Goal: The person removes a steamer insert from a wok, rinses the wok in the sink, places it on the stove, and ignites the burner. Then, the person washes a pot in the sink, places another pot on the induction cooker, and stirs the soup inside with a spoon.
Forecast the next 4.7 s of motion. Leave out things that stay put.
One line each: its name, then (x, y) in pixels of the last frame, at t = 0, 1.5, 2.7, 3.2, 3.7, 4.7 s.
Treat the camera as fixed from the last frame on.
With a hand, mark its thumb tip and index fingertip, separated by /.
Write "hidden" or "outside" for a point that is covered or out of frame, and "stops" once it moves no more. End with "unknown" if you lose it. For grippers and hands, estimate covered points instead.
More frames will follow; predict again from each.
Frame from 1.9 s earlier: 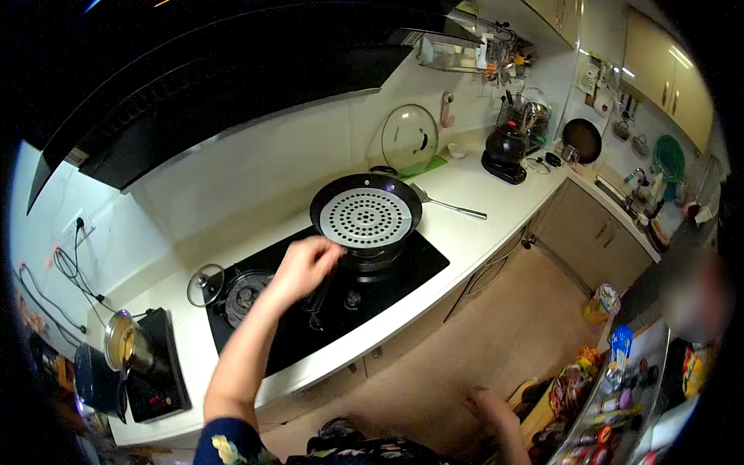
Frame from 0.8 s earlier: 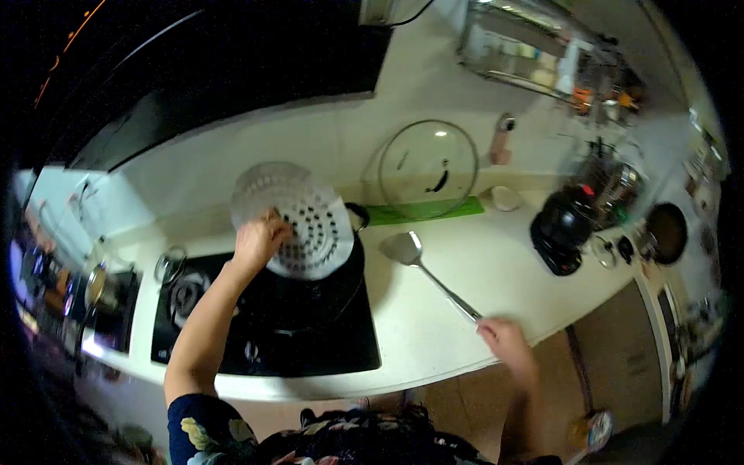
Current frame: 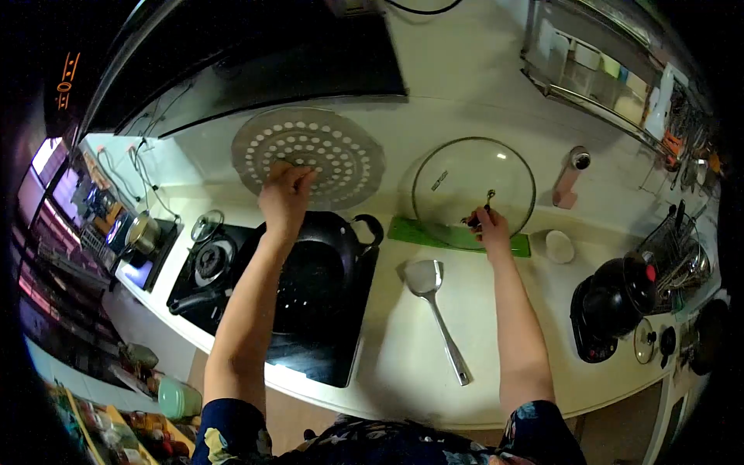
perforated metal steamer insert: (308, 159) (460, 192) (460, 192) (460, 192) (460, 192) hidden
black wok with long handle: (305, 267) (297, 271) (339, 304) (525, 422) (608, 453) hidden
left hand: (312, 175)/(305, 172) (233, 270)/(224, 253) (241, 378)/(236, 372) outside outside unknown
right hand: (481, 208)/(475, 215) (473, 207)/(470, 210) outside/(436, 459) outside unknown

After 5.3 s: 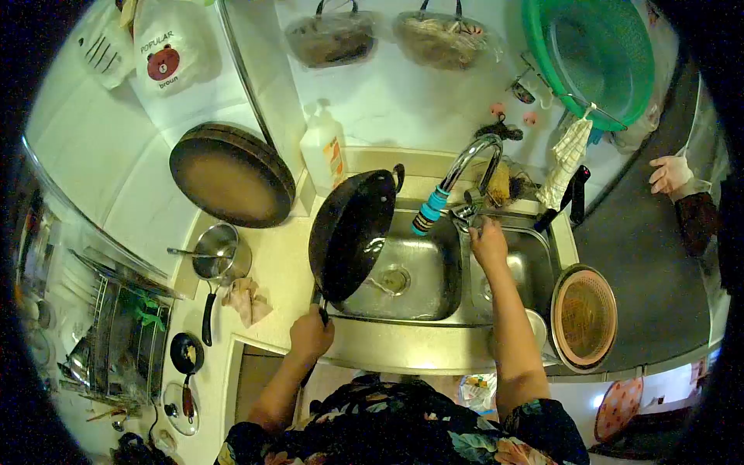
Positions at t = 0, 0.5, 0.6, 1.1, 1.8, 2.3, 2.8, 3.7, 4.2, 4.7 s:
black wok with long handle: (352, 236) (376, 244) (382, 249) (380, 254) (378, 253) (380, 253) (383, 253) (374, 248) (365, 245) (360, 254)
left hand: (328, 323)/(317, 314) (360, 320)/(354, 326) (366, 324)/(359, 331) (365, 325)/(358, 330) (363, 319)/(357, 327) (359, 332)/(357, 336) (363, 320)/(359, 336) (352, 317)/(350, 325) (338, 316)/(328, 321) (329, 334)/(322, 337)
right hand: (473, 229)/(484, 221) (461, 227)/(471, 233) (456, 228)/(465, 233) (455, 225)/(460, 229) stops

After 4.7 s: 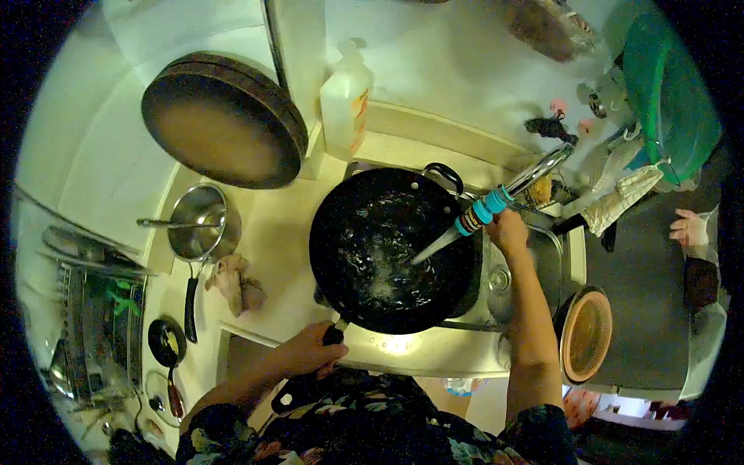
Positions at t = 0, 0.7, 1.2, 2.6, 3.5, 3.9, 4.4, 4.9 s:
black wok with long handle: (392, 250) (399, 298) (332, 415) hidden hidden hidden hidden hidden
chrome faucet lever: (500, 214) (507, 216) (507, 301) hidden hidden hidden hidden hidden
left hand: (349, 349)/(338, 348) (399, 409)/(392, 401) outside unknown
right hand: (487, 219)/(494, 219) (498, 218)/(508, 220) (433, 399)/(440, 394) unknown

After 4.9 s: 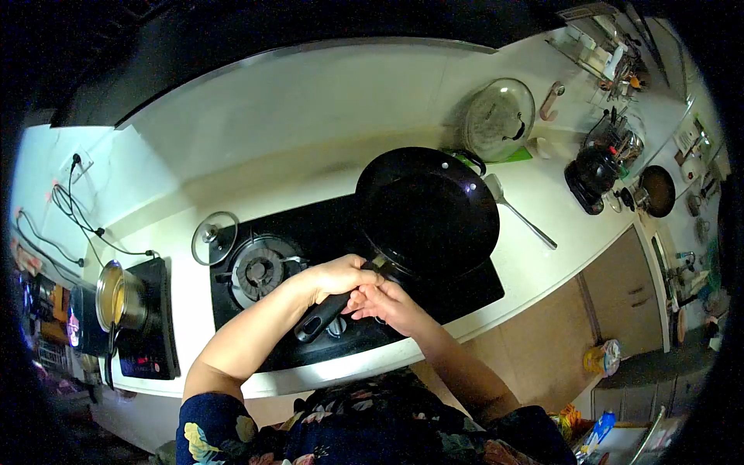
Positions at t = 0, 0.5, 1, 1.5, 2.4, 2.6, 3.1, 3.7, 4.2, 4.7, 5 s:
stove burner knob: hidden (385, 311) (392, 310) (386, 313) (398, 308) (398, 310) (401, 309) (389, 310) (396, 311) stops
left hand: (381, 279)/(372, 292) (285, 301)/(290, 297) (187, 369)/(189, 367) (189, 366)/(189, 364) (188, 365)/(189, 364) (191, 366)/(192, 365) stops
right hand: (365, 286)/(350, 297) (385, 310)/(403, 310) (387, 314)/(394, 311) (374, 317)/(374, 313) (379, 316)/(394, 320) (389, 313)/(392, 310) (395, 316)/(397, 311) (371, 316)/(388, 323) (385, 320)/(392, 311) (393, 315)/(395, 311) (391, 319)/(394, 312)

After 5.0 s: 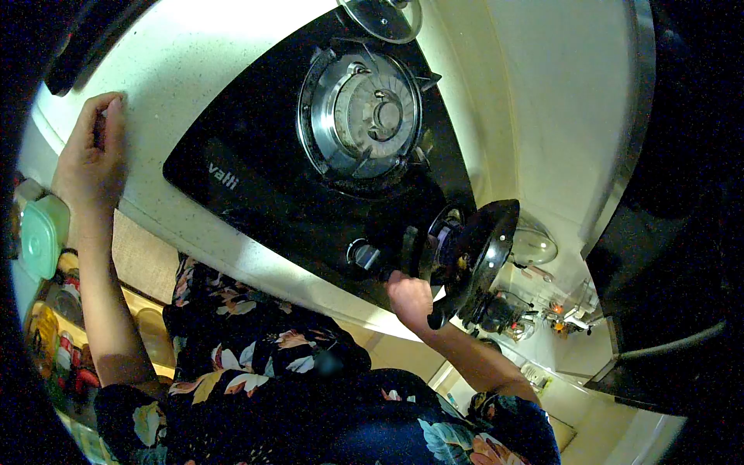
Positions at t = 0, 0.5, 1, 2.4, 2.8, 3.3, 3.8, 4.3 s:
left hand: (117, 106)/(116, 97) (115, 107)/(112, 103) (120, 107)/(117, 98) (120, 105)/(115, 97) (119, 105)/(117, 99) (120, 107)/(118, 99) (114, 107)/(114, 99) (110, 113)/(108, 120)
right hand: (390, 288)/(400, 287) (398, 273)/(390, 293) (387, 281)/(400, 285) (401, 278)/(391, 295) (390, 282)/(398, 289) (394, 288)/(401, 285) (391, 283)/(400, 289) (399, 289)/(389, 300)

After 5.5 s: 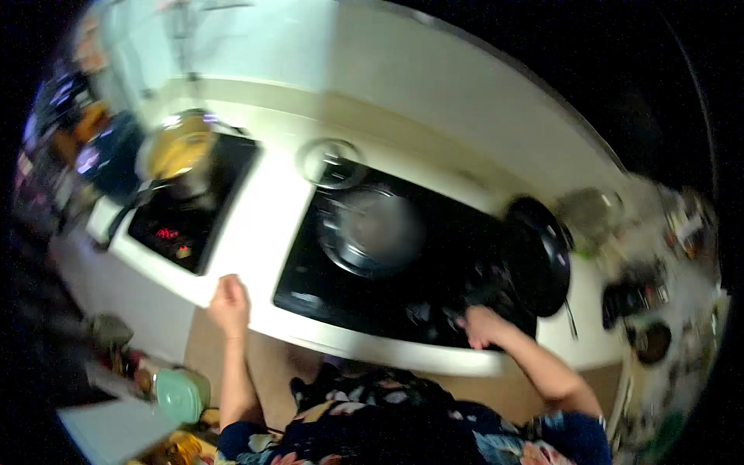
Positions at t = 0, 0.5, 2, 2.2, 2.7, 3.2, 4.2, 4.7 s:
right hand: (475, 346)/(474, 339) (469, 326)/(469, 327) (460, 319)/(473, 320) (459, 319)/(464, 314) (464, 327)/(472, 321) (467, 323)/(478, 320) (465, 318)/(471, 310) (460, 316)/(463, 314)

